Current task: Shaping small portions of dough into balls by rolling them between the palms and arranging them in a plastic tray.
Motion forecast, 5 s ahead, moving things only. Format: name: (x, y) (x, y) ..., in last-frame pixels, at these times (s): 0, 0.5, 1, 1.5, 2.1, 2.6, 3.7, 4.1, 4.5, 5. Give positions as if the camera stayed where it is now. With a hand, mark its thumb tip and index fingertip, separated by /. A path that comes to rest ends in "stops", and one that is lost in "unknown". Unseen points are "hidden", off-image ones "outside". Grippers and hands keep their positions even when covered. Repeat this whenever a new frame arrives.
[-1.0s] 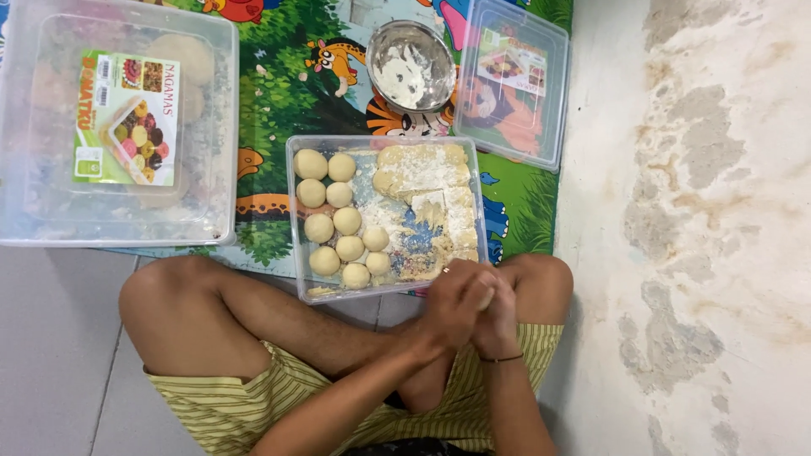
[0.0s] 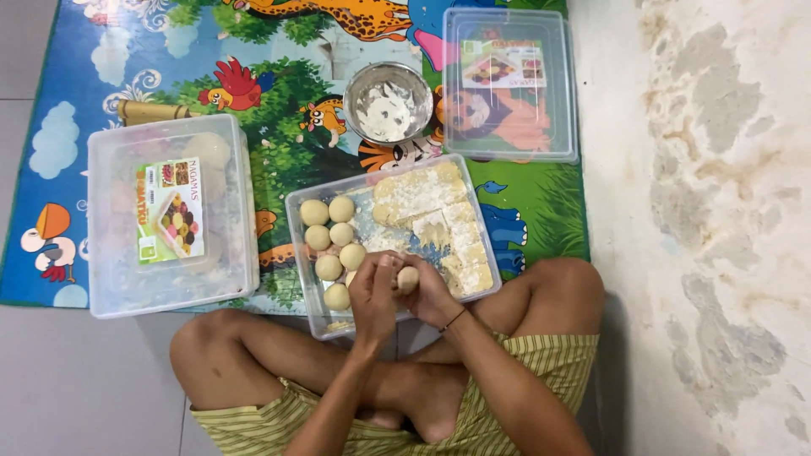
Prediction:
small dough ball: (407, 279) (402, 279) (425, 273) (394, 280) (435, 268) (427, 268) (440, 272) (408, 274) (444, 271) (398, 283)
left hand: (385, 256)/(399, 265) (382, 255)/(402, 262) (380, 251)/(402, 255) (381, 254)/(392, 264) (380, 259)/(402, 256) (390, 251)/(416, 244) (386, 257)/(402, 253) (390, 254)/(412, 258) (391, 259)/(410, 262) (387, 261)/(399, 267)
right hand: (405, 256)/(390, 263) (440, 248)/(423, 255) (425, 249)/(420, 262) (430, 244)/(416, 248) (452, 243)/(422, 255) (429, 243)/(418, 252) (444, 238)/(433, 259) (445, 240)/(428, 245) (448, 242)/(439, 259) (426, 256)/(414, 259)

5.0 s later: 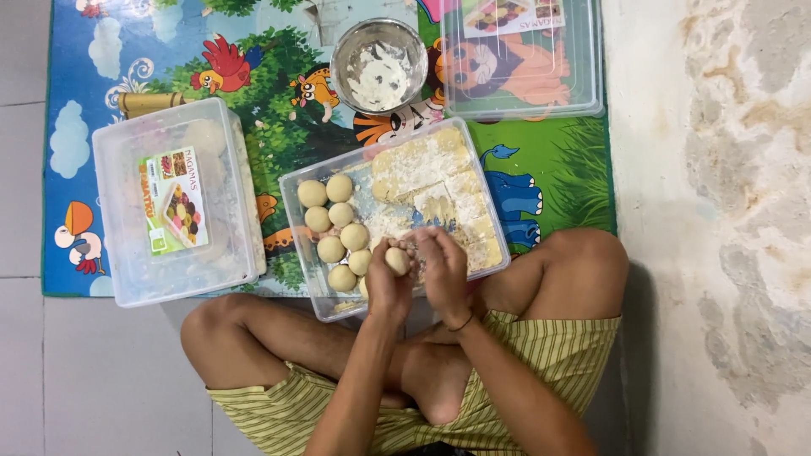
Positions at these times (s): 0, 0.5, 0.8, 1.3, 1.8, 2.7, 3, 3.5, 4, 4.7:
small dough ball: (397, 261) (427, 250) (415, 250) (391, 250) (401, 254) (376, 266) (369, 270) (427, 252) (397, 271) (436, 252)
left hand: (385, 239)/(397, 245) (399, 234)/(411, 230) (390, 239)/(407, 240) (365, 231)/(396, 231) (384, 239)/(402, 233) (376, 242)/(395, 236) (359, 252)/(367, 250) (400, 255)/(402, 243) (385, 250)/(398, 250) (416, 259)/(421, 246)
right hand: (418, 234)/(406, 238) (427, 224)/(419, 237) (399, 242)/(395, 240) (429, 225)/(408, 228) (428, 226)/(413, 227) (416, 240)/(404, 234) (400, 244)/(393, 238) (430, 227)/(415, 239) (404, 243)/(399, 234) (436, 225)/(427, 237)

